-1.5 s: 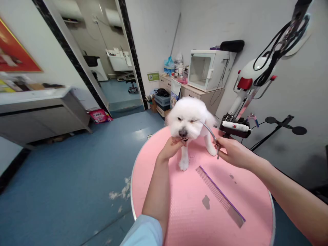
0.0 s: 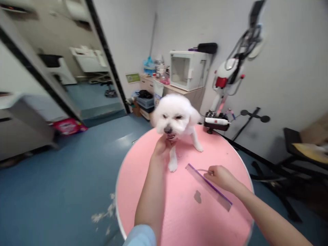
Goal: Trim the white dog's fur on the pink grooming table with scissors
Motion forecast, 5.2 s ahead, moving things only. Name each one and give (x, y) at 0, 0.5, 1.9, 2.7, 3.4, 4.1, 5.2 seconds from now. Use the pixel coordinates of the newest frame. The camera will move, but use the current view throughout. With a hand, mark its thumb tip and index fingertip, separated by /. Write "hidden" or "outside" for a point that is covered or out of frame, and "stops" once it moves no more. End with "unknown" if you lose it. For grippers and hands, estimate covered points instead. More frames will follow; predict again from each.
curved silver grooming scissors: (206, 172) (209, 182) (174, 176) (202, 133) (208, 179) (216, 139) (195, 133)
purple metal grooming comb: (209, 187) (213, 182) (176, 153) (181, 115) (210, 160) (203, 187) (203, 187)
left hand: (169, 131)/(170, 135) (176, 123)/(178, 123) (183, 129)/(184, 129) (178, 131)/(182, 138) (182, 132)/(184, 135) (180, 134)/(182, 138) (175, 140)/(180, 144)
right hand: (203, 175)/(209, 179) (216, 192)/(217, 188) (182, 165)/(175, 160) (205, 116)/(202, 119) (208, 168)/(205, 168) (213, 152)/(206, 136) (201, 140)/(197, 140)

